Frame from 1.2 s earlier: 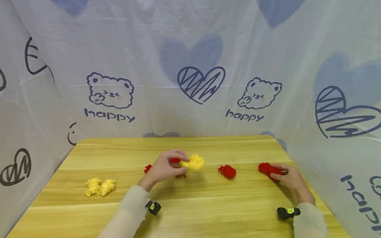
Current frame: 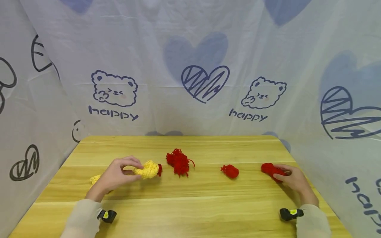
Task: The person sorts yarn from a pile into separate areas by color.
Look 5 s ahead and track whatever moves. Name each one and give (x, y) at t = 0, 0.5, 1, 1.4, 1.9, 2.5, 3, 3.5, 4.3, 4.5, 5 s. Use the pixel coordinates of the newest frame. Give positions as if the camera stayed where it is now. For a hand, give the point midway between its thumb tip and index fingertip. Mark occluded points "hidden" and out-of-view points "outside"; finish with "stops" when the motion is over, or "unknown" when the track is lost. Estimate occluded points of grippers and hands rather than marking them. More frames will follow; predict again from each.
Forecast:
yellow yarn ball: (149, 170) (136, 175) (133, 180) (133, 180) (128, 180) (127, 181) stops
left hand: (144, 170) (133, 175) (130, 179) (130, 179) (126, 178) (124, 179) (134, 178) (132, 180) stops
right hand: (268, 168) (269, 168) (268, 168) (268, 168) (269, 168) (269, 168) (269, 168) (268, 168) (269, 166) (270, 163) (254, 152)

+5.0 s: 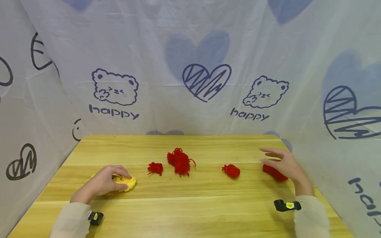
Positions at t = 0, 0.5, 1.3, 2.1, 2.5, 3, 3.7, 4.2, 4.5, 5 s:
small oval red yarn ball: (232, 171) (232, 171) (232, 171) (236, 173) (247, 172) (261, 174) stops
right hand: (255, 152) (234, 156) (226, 168) (231, 169) (242, 169) (254, 171) (255, 168) (255, 168) (257, 168) (257, 162)

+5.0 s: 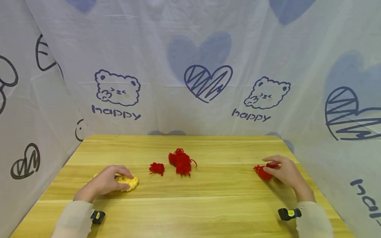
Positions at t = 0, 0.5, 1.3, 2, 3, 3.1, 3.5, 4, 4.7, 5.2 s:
right hand: (258, 163) (240, 158) (219, 160) (199, 159) (181, 161) (181, 161) (180, 163) (183, 163) (188, 164) (194, 161)

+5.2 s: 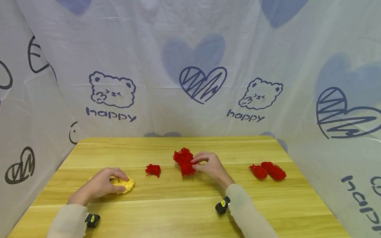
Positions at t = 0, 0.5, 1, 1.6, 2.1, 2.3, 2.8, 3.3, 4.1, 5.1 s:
large tangled red yarn bundle: (185, 161) (193, 160) (203, 160) (215, 159) (224, 161) (227, 161) (234, 164) (239, 168) (246, 172) (248, 175)
right hand: (190, 162) (198, 160) (208, 161) (219, 160) (227, 162) (231, 162) (237, 165) (241, 167) (247, 172) (238, 161)

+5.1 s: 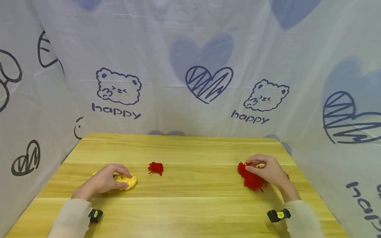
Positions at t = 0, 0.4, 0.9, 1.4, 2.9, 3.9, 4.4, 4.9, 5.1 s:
small frayed red yarn bundle: (156, 168) (156, 168) (156, 168) (156, 168) (160, 168) (177, 163) (189, 165) (203, 170) (212, 171)
right hand: (242, 163) (216, 157) (193, 156) (172, 164) (162, 166) (179, 161) (189, 162) (204, 167) (211, 168)

